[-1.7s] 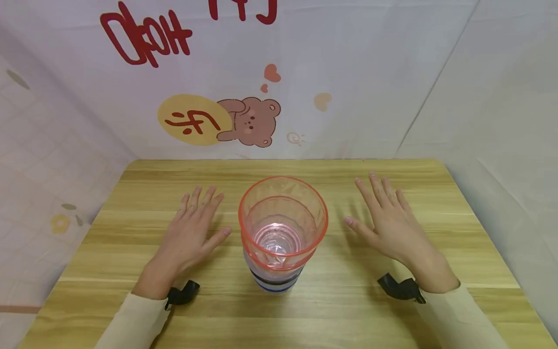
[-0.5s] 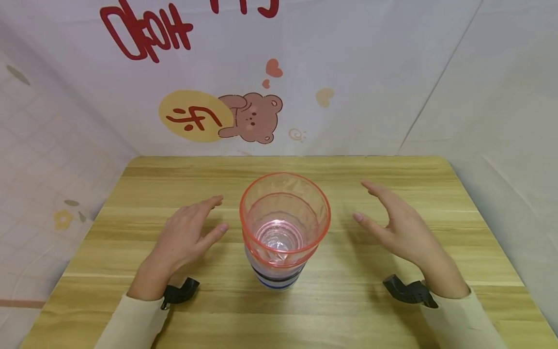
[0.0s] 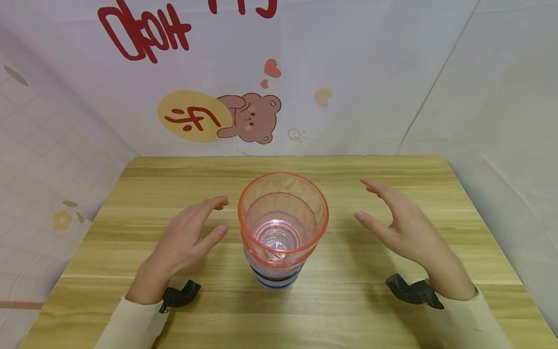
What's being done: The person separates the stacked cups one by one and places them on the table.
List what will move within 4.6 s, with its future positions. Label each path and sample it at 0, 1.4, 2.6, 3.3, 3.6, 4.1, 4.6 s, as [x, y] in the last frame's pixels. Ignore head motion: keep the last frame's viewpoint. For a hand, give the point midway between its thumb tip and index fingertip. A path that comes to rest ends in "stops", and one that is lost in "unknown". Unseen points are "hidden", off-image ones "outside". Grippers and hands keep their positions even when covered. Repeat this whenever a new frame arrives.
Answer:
left hand: [227, 213] [242, 233] [258, 234] [267, 233] [269, 234] [269, 231] [272, 229]
right hand: [361, 199] [343, 207] [321, 213] [301, 213] [292, 217] [281, 217] [283, 217]

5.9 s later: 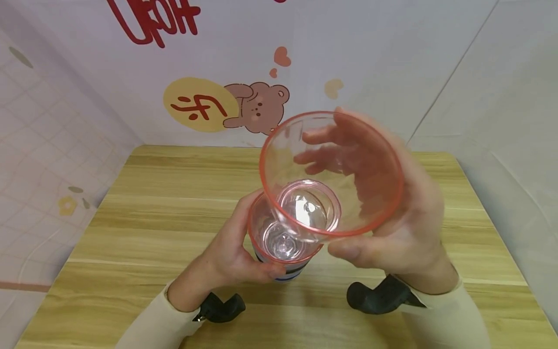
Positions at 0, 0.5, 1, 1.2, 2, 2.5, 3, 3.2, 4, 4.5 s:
clear pink plastic cup: [328, 178] [342, 168] [370, 167] [377, 167] [383, 165] [381, 164] [376, 167] [374, 169] [379, 170] [382, 171]
right hand: [329, 182] [346, 173] [376, 169] [383, 167] [390, 161] [387, 159] [382, 164] [380, 165] [385, 167] [389, 168]

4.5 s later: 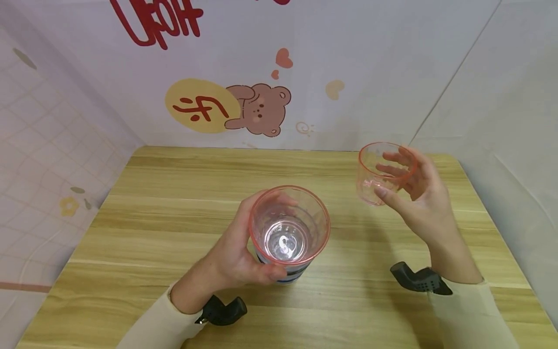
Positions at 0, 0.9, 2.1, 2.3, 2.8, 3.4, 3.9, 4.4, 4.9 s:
clear pink plastic cup: [384, 173] [388, 173] [395, 174] [396, 175] [400, 175] stops
right hand: [390, 169] [394, 169] [404, 170] [405, 170] [409, 170] [414, 168] [411, 168] [413, 171] [428, 171]

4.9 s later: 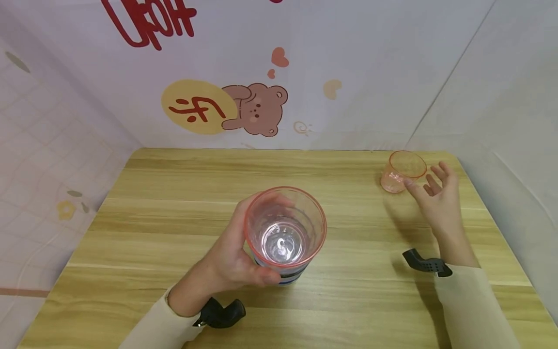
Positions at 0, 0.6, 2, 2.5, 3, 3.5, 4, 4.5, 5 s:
right hand: [427, 169] [426, 164] [401, 172] [392, 174] [382, 179] [371, 187] [358, 193] [348, 198] [335, 202]

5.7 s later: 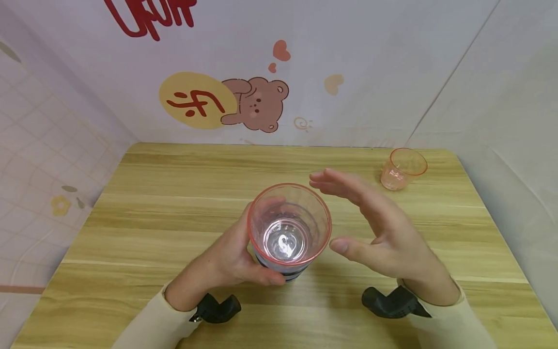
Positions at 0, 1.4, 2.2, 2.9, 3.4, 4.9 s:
clear pink plastic cup: [289, 226] [289, 226] [288, 225] [297, 215] [317, 200] [352, 161]
right hand: [327, 205] [300, 224] [296, 224] [304, 216] [324, 203] [357, 155]

